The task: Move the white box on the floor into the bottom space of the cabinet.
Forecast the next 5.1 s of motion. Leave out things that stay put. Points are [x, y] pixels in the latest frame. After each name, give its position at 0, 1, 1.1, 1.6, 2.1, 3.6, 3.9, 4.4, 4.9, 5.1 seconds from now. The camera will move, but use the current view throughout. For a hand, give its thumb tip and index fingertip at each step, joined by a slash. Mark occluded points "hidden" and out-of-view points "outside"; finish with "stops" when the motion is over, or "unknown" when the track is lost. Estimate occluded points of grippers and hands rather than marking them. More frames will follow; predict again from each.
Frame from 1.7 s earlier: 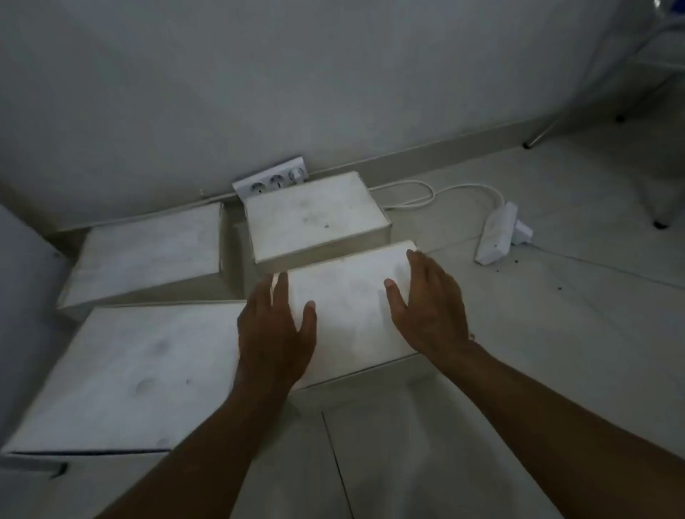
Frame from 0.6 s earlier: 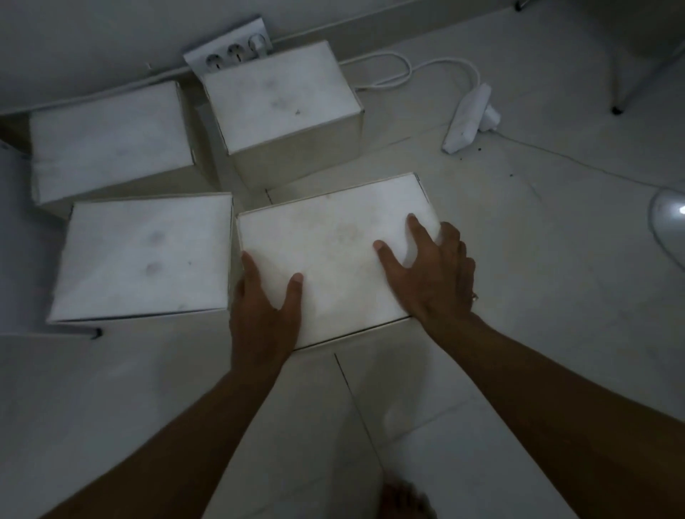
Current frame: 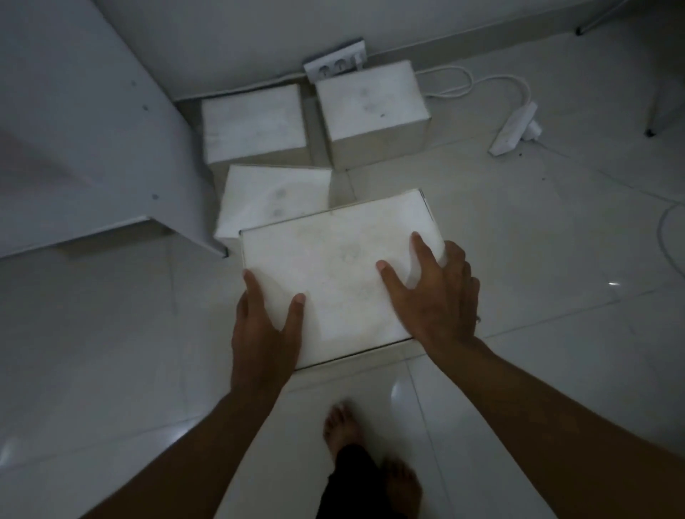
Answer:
white cardboard box: [342, 278] outside [5, 394] [131, 330] [144, 318] [158, 311] [146, 311] [148, 283] [144, 250] [143, 242]
left hand: [299, 295]/[246, 266] outside outside [101, 337]/[71, 319] [126, 331]/[103, 302] [140, 299]/[121, 285] [157, 359]/[153, 315] [152, 326]/[145, 290] [160, 282]/[137, 252] [159, 271]/[136, 242]
right hand: [384, 263]/[419, 234] [42, 394]/[105, 348] [53, 376]/[109, 336] [154, 318]/[184, 295] [166, 305]/[187, 283] [174, 323]/[191, 295] [184, 346]/[179, 312] [180, 315]/[176, 289] [173, 282]/[166, 254] [173, 272]/[163, 243]

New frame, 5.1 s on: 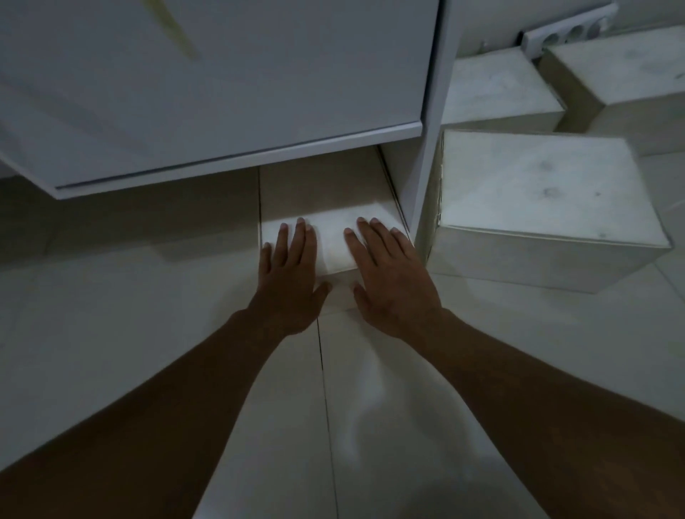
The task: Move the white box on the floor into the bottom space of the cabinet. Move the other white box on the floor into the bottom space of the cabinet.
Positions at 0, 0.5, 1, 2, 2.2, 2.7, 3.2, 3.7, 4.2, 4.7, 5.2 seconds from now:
white cardboard box: [546, 203] [546, 203] [546, 203] [546, 203] [546, 203] [541, 194] outside hidden hidden hidden outside
left hand: [330, 278]/[305, 222] [326, 257]/[305, 201] [380, 255]/[377, 227] [573, 128]/[549, 108] [533, 159]/[499, 139] [520, 170]/[456, 151] outside/[557, 156] unknown
right hand: [354, 282]/[353, 225] [352, 262]/[348, 209] [433, 268]/[426, 235] [667, 126]/[683, 106] [617, 164]/[643, 146] [588, 175]/[628, 158] outside unknown

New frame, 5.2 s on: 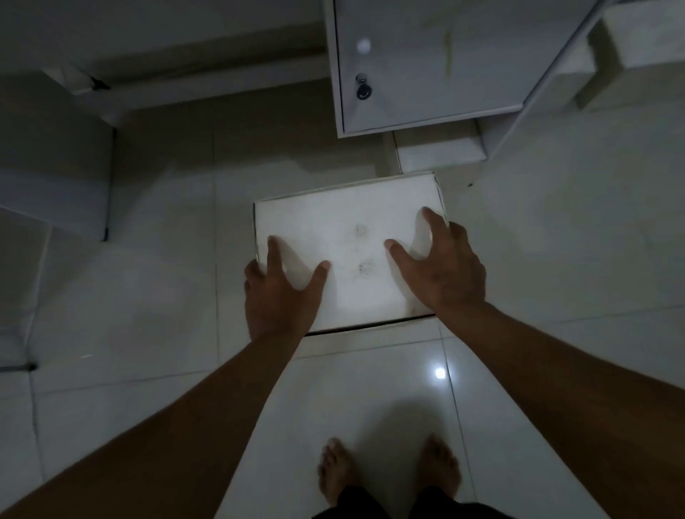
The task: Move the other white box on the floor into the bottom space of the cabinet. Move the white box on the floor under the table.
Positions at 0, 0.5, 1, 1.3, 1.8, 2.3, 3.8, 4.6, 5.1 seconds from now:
white cardboard box: [351, 255] [368, 243] [369, 246] [367, 247] [369, 237] [369, 236] [357, 160] [358, 157] [383, 158]
left hand: [327, 262]/[271, 234] [352, 241]/[315, 225] [358, 246]/[325, 222] [366, 288]/[356, 244] [331, 245]/[320, 221] [362, 244]/[340, 218] [361, 191]/[344, 159] [366, 187]/[350, 157] [426, 198]/[422, 164]
right hand: [391, 238]/[428, 206] [394, 234]/[420, 215] [378, 227]/[394, 201] [369, 219]/[375, 196] [382, 225]/[412, 205] [386, 250]/[398, 223] [377, 190]/[410, 150] [383, 182]/[406, 155] [457, 198]/[470, 176]

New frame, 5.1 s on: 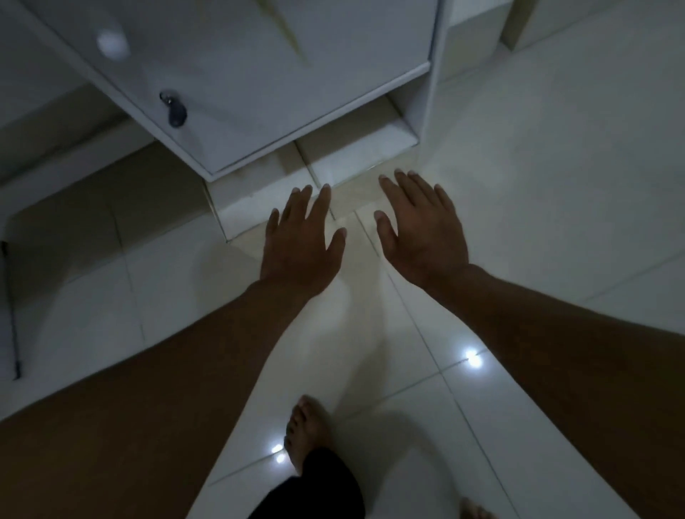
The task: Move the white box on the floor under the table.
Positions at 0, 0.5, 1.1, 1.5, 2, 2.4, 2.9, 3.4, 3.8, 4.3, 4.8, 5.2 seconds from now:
white cardboard box: [546, 16] [546, 16] [546, 16] [546, 16] [546, 16] [546, 16] [546, 16] [546, 16] [527, 11] outside outside outside

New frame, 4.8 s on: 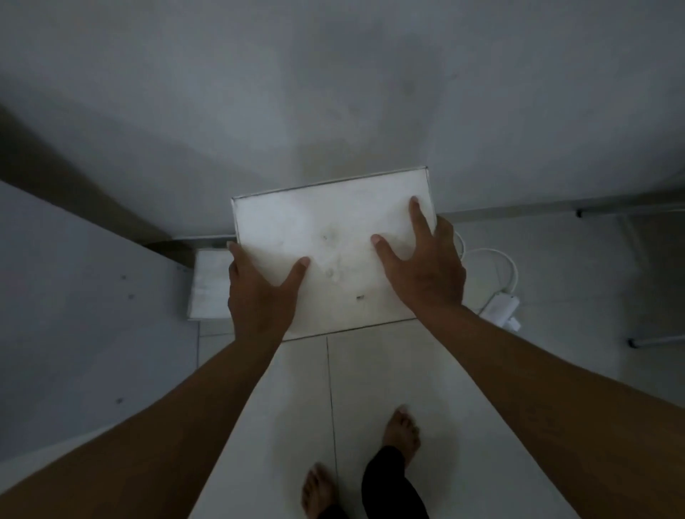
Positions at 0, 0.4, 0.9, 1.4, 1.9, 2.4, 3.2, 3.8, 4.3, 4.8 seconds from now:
white cardboard box: [337, 254] [251, 277] hidden hidden hidden hidden hidden outside outside outside
left hand: [305, 255]/[229, 237] [181, 294]/[53, 226] unknown
right hand: [379, 237]/[419, 197] [324, 240]/[407, 161] unknown

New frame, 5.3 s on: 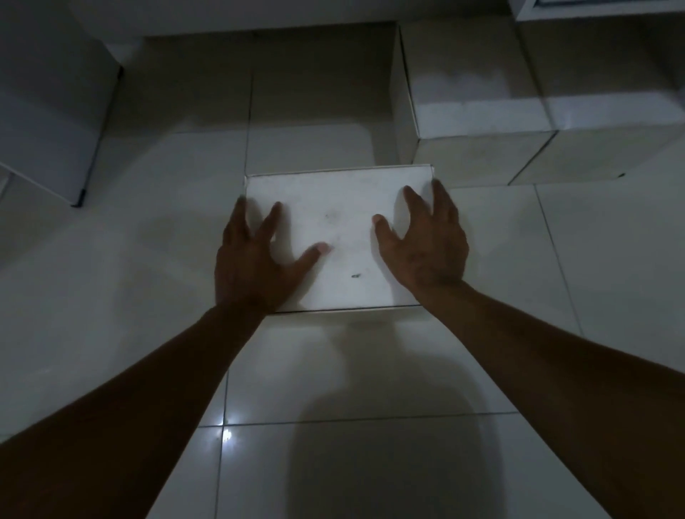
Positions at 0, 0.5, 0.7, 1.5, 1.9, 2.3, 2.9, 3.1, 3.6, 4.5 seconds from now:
white cardboard box: [340, 240] [345, 244] [352, 241] [356, 200] [361, 188] [360, 154] [353, 110] [352, 100] [352, 93] [380, 34]
left hand: [322, 246]/[276, 201] [342, 320]/[332, 236] [335, 306]/[334, 234] [344, 235]/[305, 194] [364, 275]/[359, 209] [343, 243]/[343, 178] [363, 180]/[337, 128] [362, 166]/[337, 116] [360, 152]/[337, 102] [418, 146]/[411, 100]
right hand: [380, 217]/[411, 188] [361, 204]/[371, 168] [367, 202]/[382, 167] [383, 220]/[414, 185] [382, 263]/[383, 211] [382, 218]/[379, 172] [400, 173]/[441, 111] [396, 163]/[436, 103] [396, 151]/[433, 102] [474, 153]/[485, 122]

